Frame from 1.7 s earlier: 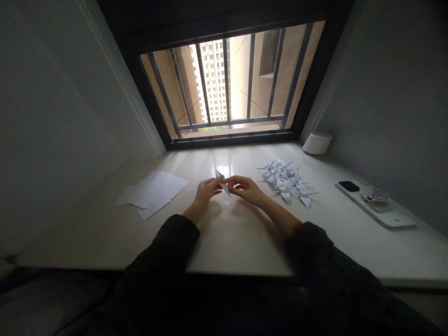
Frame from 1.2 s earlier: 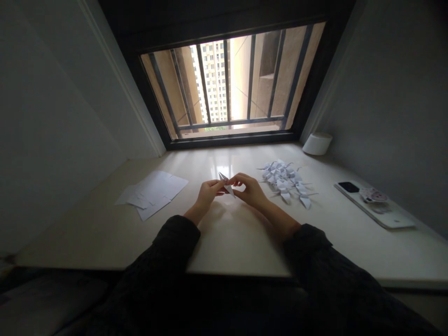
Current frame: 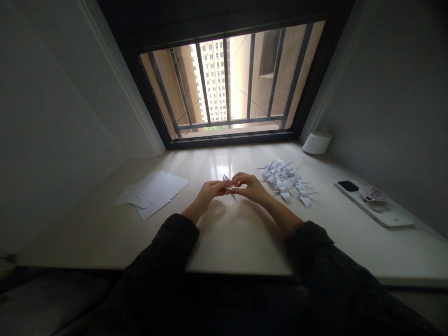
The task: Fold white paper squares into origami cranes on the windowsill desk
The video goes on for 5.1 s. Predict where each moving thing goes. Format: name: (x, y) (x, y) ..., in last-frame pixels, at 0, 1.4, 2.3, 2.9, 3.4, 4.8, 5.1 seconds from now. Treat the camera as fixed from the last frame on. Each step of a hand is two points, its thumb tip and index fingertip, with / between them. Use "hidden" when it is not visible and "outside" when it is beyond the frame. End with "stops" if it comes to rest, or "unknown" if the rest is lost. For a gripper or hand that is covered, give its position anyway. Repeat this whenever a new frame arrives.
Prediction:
left hand: (229, 181)/(231, 186) (226, 178)/(230, 179) (227, 178)/(230, 181) (223, 175)/(226, 175) (222, 175)/(224, 174) (223, 174)/(225, 178) (228, 179)/(229, 182)
right hand: (228, 192)/(228, 186) (228, 182)/(230, 186) (228, 182)/(229, 182) (226, 184)/(227, 184) (226, 186)/(227, 190) stops

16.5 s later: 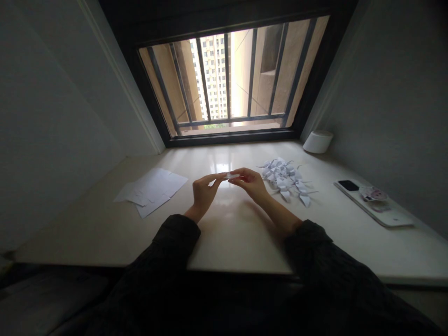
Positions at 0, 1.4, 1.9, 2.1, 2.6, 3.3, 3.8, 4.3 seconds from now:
left hand: (225, 179)/(227, 174) (227, 177)/(225, 172) (229, 179)/(228, 177) (231, 185)/(230, 179) (230, 181)/(230, 182) (235, 186)/(233, 186) (230, 181)/(230, 182) (234, 186)/(233, 184)
right hand: (231, 182)/(231, 175) (231, 178)/(232, 174) (232, 178)/(233, 174) (233, 177)/(233, 173) (230, 178)/(230, 175) (234, 175)/(232, 177) (236, 171)/(235, 174) (233, 175)/(233, 176)

